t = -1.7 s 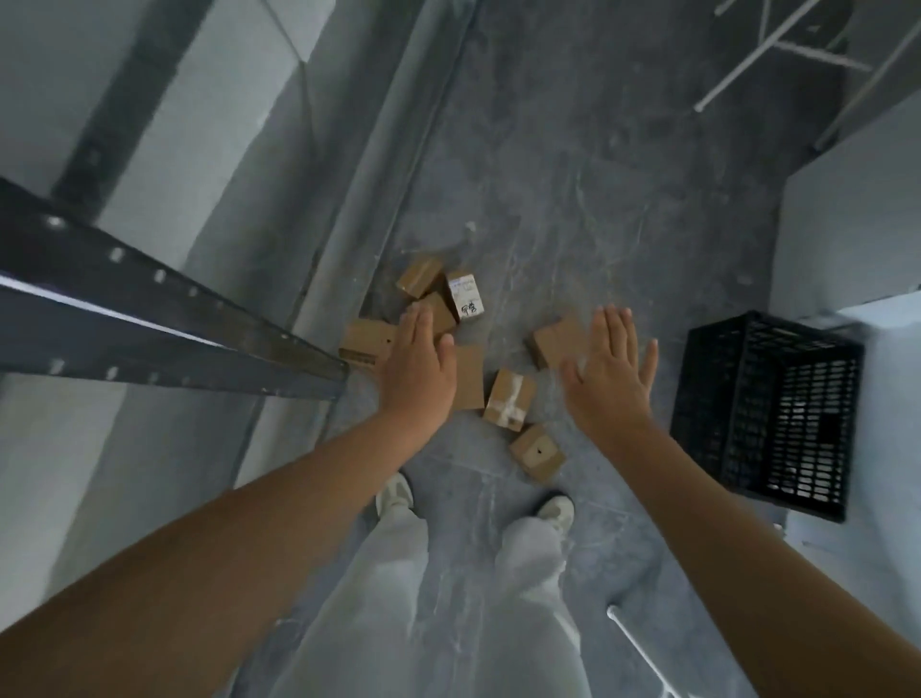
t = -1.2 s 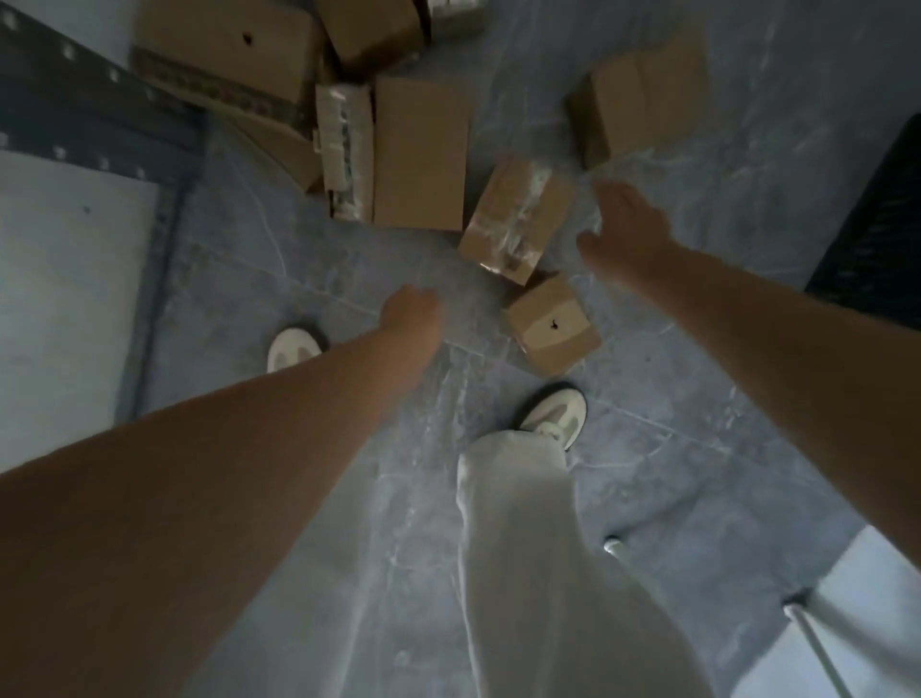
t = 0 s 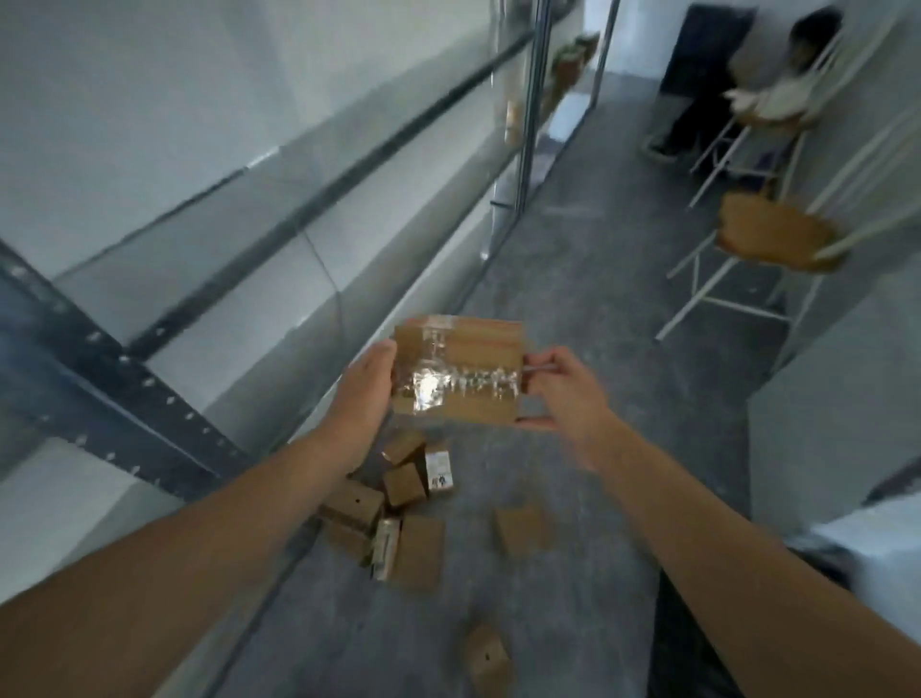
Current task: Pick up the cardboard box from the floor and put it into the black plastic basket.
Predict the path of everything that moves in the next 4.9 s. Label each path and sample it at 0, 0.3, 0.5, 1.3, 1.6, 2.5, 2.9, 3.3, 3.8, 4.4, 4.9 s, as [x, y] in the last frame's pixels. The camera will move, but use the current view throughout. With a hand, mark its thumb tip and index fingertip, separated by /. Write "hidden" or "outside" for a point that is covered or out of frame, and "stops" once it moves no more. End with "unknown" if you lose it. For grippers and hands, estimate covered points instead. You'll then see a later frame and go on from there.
taped cardboard box with red print: [458, 370] [335, 302] outside hidden hidden hidden hidden hidden hidden hidden hidden
left hand: [393, 342]/[415, 356] [152, 289]/[205, 272] outside unknown
right hand: [527, 387]/[525, 372] [452, 273]/[432, 290] [186, 351]/[174, 376] unknown

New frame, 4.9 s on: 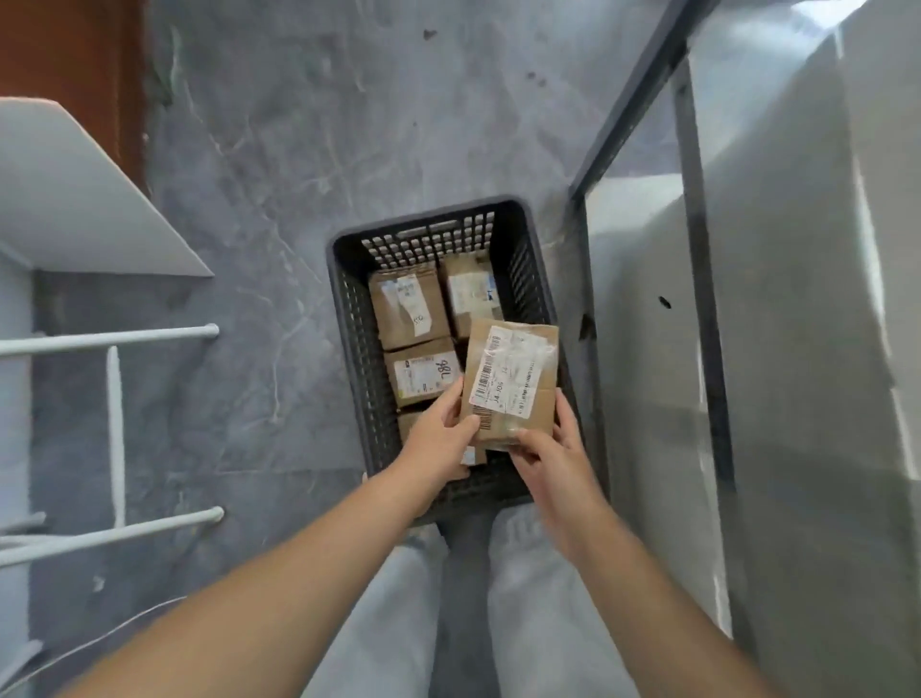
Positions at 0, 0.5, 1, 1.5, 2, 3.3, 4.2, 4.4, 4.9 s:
taped cardboard box with red print: [511, 381] [507, 378] [505, 382] [506, 356] stops
left hand: [474, 418]/[470, 369] [504, 412]/[489, 380] [494, 414]/[482, 386] [491, 379]/[487, 368] [476, 322]/[477, 295] unknown
right hand: [514, 438]/[543, 388] [515, 407]/[533, 380] [503, 418]/[503, 408] [494, 388]/[482, 387] [503, 280]/[489, 285] unknown

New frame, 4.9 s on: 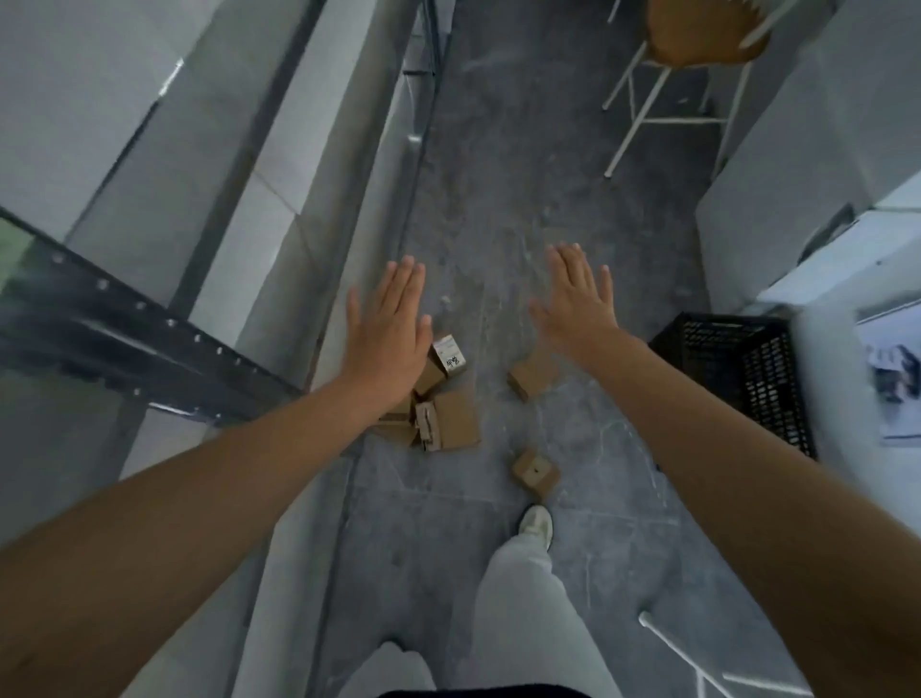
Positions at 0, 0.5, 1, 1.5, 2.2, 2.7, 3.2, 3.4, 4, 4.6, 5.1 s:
narrow cardboard box with white labels: [427, 425] [427, 425] [427, 425] [433, 424] [372, 295] [169, 657] outside outside outside hidden outside
left hand: [424, 309]/[415, 261] [465, 362]/[453, 343] [420, 466]/[414, 471] [422, 445]/[432, 445] [344, 335]/[325, 329] outside outside outside unknown
right hand: [537, 296]/[555, 245] [578, 395]/[584, 368] [445, 416]/[442, 396] [440, 407]/[436, 401] [422, 262]/[412, 260] [185, 560]/[159, 561] outside outside outside outside outside

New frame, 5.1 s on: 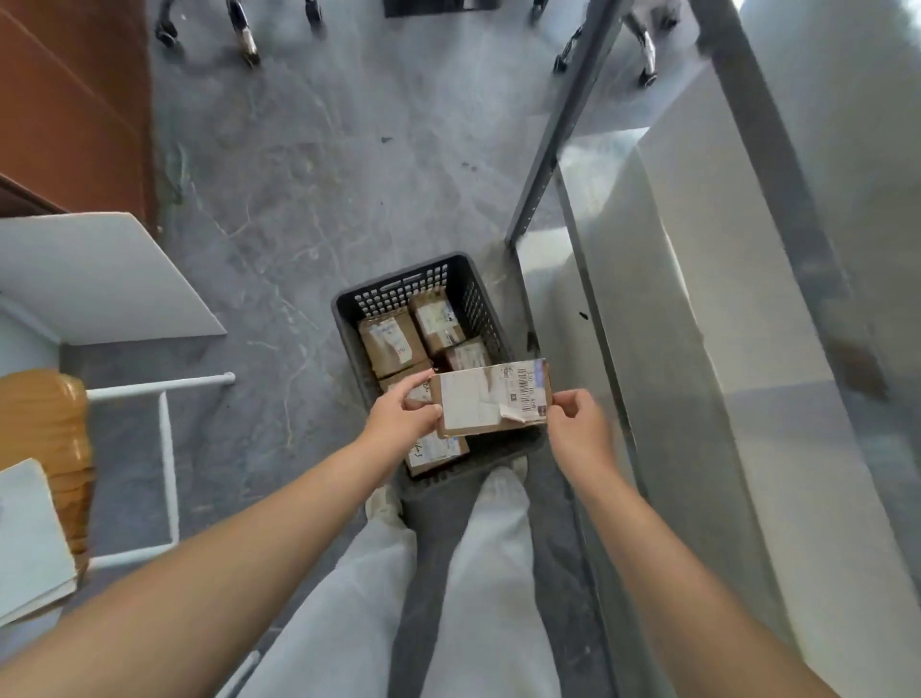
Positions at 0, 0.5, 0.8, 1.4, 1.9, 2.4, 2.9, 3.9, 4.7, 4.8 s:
narrow cardboard box with white labels: [491, 397] [491, 406] [484, 408] stops
left hand: [439, 414]/[435, 376] [468, 419]/[464, 419] [466, 419]/[468, 413] [465, 431]/[459, 423] [465, 422]/[456, 425] [460, 422]/[453, 417] [466, 427]/[468, 434] [461, 417]/[459, 410] [493, 268]/[490, 195] [565, 317]/[576, 225]
right hand: [558, 411]/[549, 405] [506, 417]/[520, 401] [474, 429]/[509, 400] [488, 430]/[515, 406] [483, 424]/[513, 401] [485, 443]/[492, 406] [487, 425]/[486, 413] [466, 434]/[464, 437] [569, 289]/[640, 193] [644, 349]/[775, 240]

